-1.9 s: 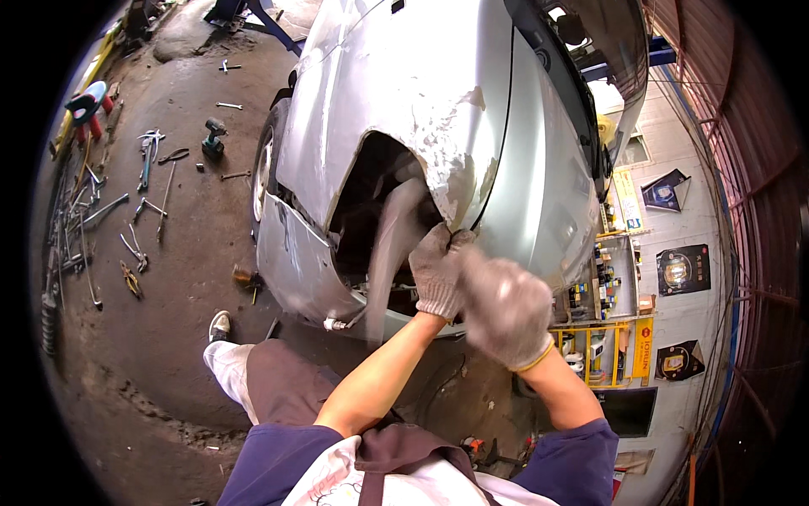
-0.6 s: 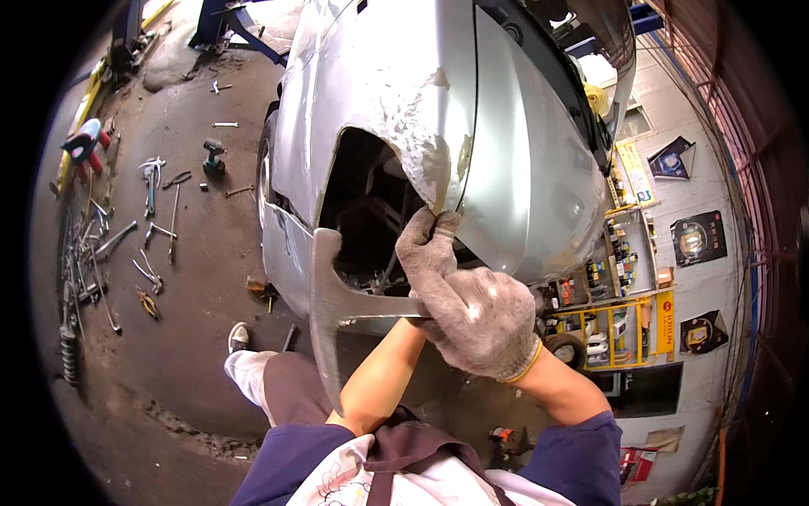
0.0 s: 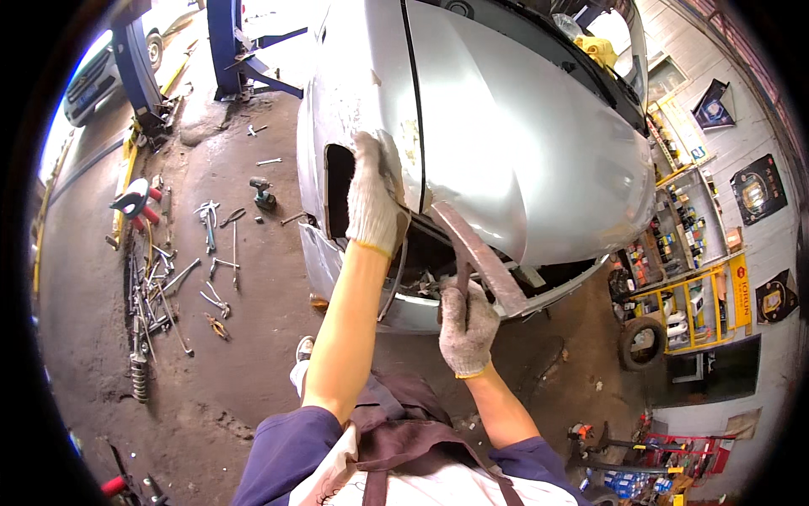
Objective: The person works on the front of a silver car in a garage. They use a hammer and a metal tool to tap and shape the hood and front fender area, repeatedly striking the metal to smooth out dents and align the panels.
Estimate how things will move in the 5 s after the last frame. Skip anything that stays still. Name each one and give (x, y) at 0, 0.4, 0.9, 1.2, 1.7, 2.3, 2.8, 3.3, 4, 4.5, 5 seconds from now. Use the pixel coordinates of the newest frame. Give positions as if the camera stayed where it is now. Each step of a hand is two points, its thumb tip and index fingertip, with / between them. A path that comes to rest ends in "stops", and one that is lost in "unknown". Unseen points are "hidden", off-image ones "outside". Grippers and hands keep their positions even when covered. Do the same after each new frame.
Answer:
pick hammer with dark handle: (464, 281) (446, 278) (456, 294) (441, 307) (413, 289) (374, 326) (365, 389) (287, 362) (191, 315) (189, 316) (217, 289)
large steel wide-jaw pliers: (219, 302) (219, 302) (219, 302) (219, 302) (219, 302) (219, 302) (219, 302) (219, 302) (219, 302) (230, 308) (266, 310)
left hand: (357, 136)/(386, 141) (363, 134)/(394, 139) (377, 133)/(396, 131) (387, 128)/(404, 135) (381, 144)/(398, 151) (398, 195)/(407, 185) (421, 223)/(433, 211) (200, 342)/(203, 344) (193, 307)/(198, 311) (189, 309)/(194, 316) (220, 282)/(236, 292)
right hand: (453, 289)/(450, 288) (429, 288)/(436, 270) (426, 298)/(434, 283) (415, 301)/(428, 289) (395, 284)/(404, 276) (373, 299)/(365, 301) (347, 384)/(346, 394) (282, 362)/(293, 367) (231, 310)/(231, 308) (232, 324)/(233, 320) (279, 311)/(270, 317)

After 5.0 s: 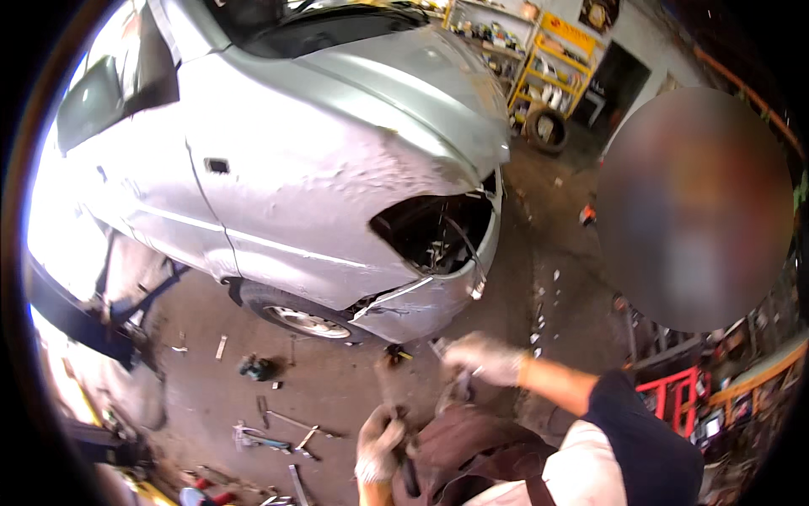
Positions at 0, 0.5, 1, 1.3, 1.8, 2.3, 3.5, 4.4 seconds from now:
pick hammer with dark handle: (398, 430) (444, 291) (441, 277) (446, 262) (452, 242) (447, 237) stops
large steel wide-jaw pliers: (455, 367) (557, 391) (499, 377) (520, 340) (527, 230) (497, 221) (555, 274) (558, 239)
left hand: (399, 419)/(404, 410) (434, 255)/(439, 263) (433, 231)/(441, 239) (434, 223)/(442, 231) (444, 214)/(447, 218) (441, 207)/(443, 209) (430, 208)/(436, 215) (427, 199)/(434, 214)
right hand: (449, 360)/(448, 374) (558, 371)/(539, 386) (485, 394)/(488, 390) (512, 363)/(504, 358) (517, 232)/(504, 229) (486, 215)/(478, 212) (551, 236)/(525, 233) (518, 222)/(496, 232)

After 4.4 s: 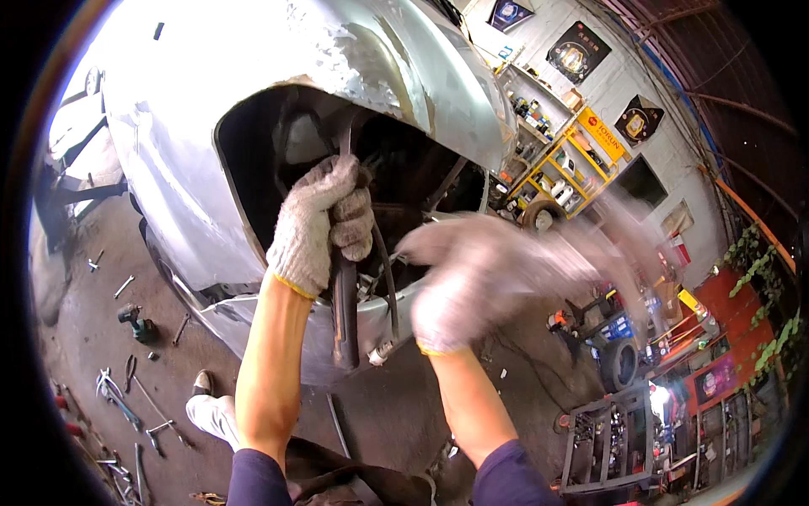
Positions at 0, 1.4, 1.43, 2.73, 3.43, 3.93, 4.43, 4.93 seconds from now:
pick hammer with dark handle: (345, 228) (341, 224) (342, 222) (356, 218) stops
large steel wide-jaw pliers: (556, 259) (434, 184) (437, 181) (457, 139) (467, 153) (433, 157) (431, 146) (457, 184)
left hand: (344, 155)/(345, 181) (333, 162)/(348, 176) (335, 161)/(351, 175) (337, 128)/(361, 171) (337, 126)/(361, 166) (341, 126)/(364, 169) (333, 128)/(358, 164) (333, 127)/(360, 165)
right hand: (479, 225)/(434, 242) (399, 217)/(397, 226) (401, 215)/(400, 223) (422, 177)/(437, 184) (415, 187)/(434, 188) (419, 197)/(440, 188) (403, 173)/(424, 175) (415, 197)/(431, 196)

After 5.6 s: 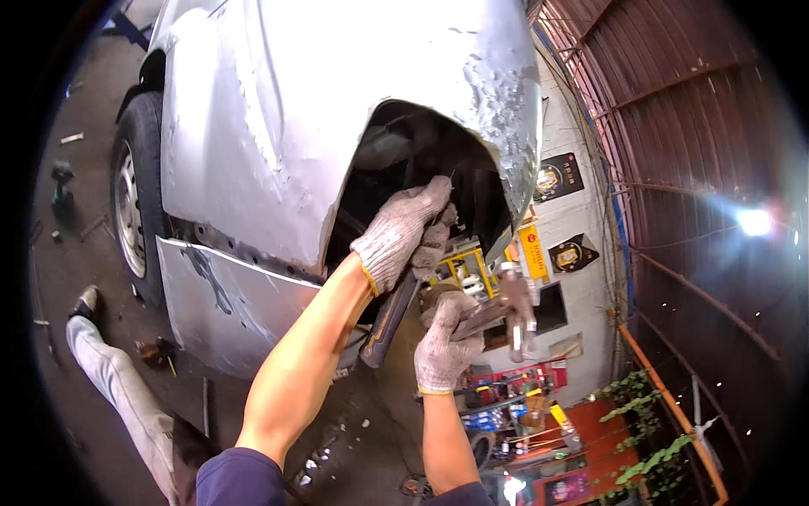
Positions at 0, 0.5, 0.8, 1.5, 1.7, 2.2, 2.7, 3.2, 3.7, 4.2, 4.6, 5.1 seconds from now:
pick hammer with dark handle: (417, 261) (384, 252) (374, 248) (352, 237) (361, 239) (353, 212) (351, 224) (372, 248) (375, 252) (375, 264) (365, 258) (356, 256)
large steel wide-jaw pliers: (488, 314) (424, 323) (418, 253) (423, 216) (434, 208) (415, 212) (436, 210) (454, 274) (483, 284) (469, 265) (525, 320) (447, 254)
left hand: (447, 175)/(444, 216) (390, 168)/(404, 203) (384, 164)/(393, 193) (384, 161)/(390, 183) (381, 164)/(394, 179) (381, 166)/(394, 170) (369, 179)/(382, 182) (399, 162)/(399, 209) (402, 165)/(400, 212) (405, 183)/(400, 225) (399, 174)/(393, 220) (392, 171)/(386, 214)
right hand: (447, 296)/(446, 296) (396, 329)/(390, 332) (399, 272)/(402, 271) (416, 250)/(428, 241) (411, 246)/(415, 237) (424, 253)/(430, 247) (421, 243)/(428, 244) (435, 291)/(423, 288) (471, 285)/(444, 287) (462, 269)/(438, 268) (507, 292)/(494, 288) (439, 260)/(419, 262)

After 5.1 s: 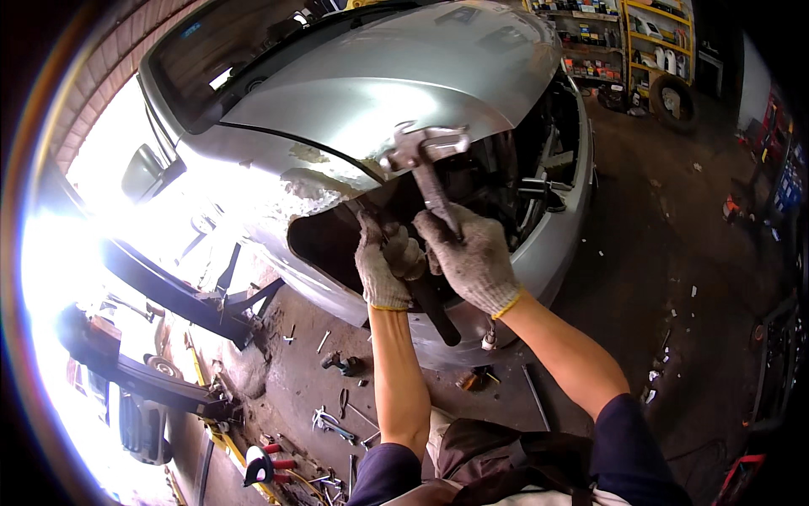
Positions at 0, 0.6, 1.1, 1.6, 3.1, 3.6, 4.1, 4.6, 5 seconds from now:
pick hammer with dark handle: (406, 266) (406, 271) (412, 263) (407, 267) (418, 244) (415, 253) (418, 244) (432, 242) (425, 247)
large steel wide-jaw pliers: (434, 196) (452, 202) (449, 152) (430, 187) (460, 170) (490, 189) (445, 178) (467, 203) (435, 154)
left hand: (354, 214)/(387, 228) (355, 217)/(388, 232) (360, 204)/(395, 221) (356, 207)/(392, 225) (367, 193)/(403, 212) (363, 197)/(398, 215) (365, 183)/(400, 196) (371, 181)/(418, 181) (370, 181)/(416, 200)
right hand: (418, 222)/(427, 228) (430, 229)/(438, 236) (416, 188)/(426, 197) (412, 207)/(426, 216) (444, 197)/(460, 198) (472, 215)/(483, 220) (473, 172)/(464, 161) (470, 166)/(442, 161) (468, 167)/(455, 163)

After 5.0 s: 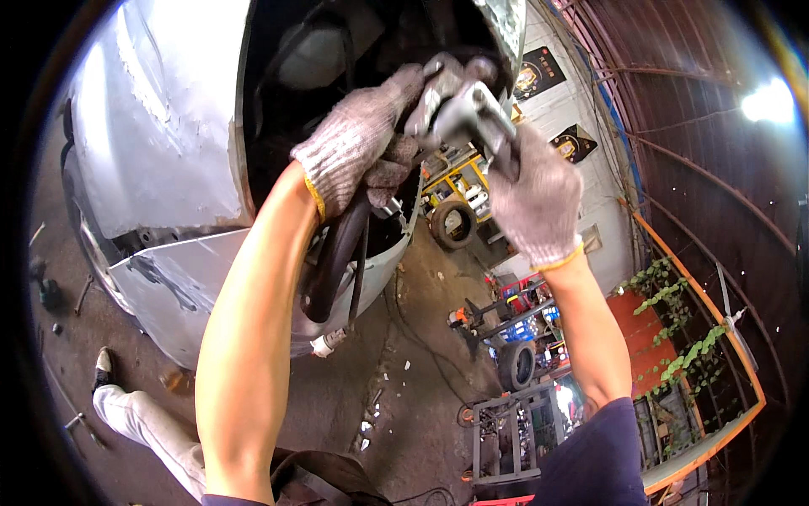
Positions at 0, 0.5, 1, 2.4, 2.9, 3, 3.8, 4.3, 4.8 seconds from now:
pick hammer with dark handle: (364, 183) (365, 180) (367, 180) (369, 175) (356, 172) (365, 186) hidden outside outside
large steel wide-jaw pliers: (490, 130) (496, 126) (505, 124) (468, 108) (416, 171) (449, 162) (200, 214) (283, 37) outside
left hand: (424, 70)/(423, 135) (424, 65)/(417, 125) (424, 70)/(415, 128) (392, 50)/(413, 101) (380, 47)/(397, 103) (382, 60)/(397, 115) outside (421, 21)/outside outside
right hand: (499, 165)/(510, 157) (508, 165)/(523, 164) (517, 166)/(523, 159) (494, 139)/(508, 133) (462, 174)/(476, 157) (468, 191)/(479, 162) (251, 216)/(147, 226) (298, 57)/outside outside

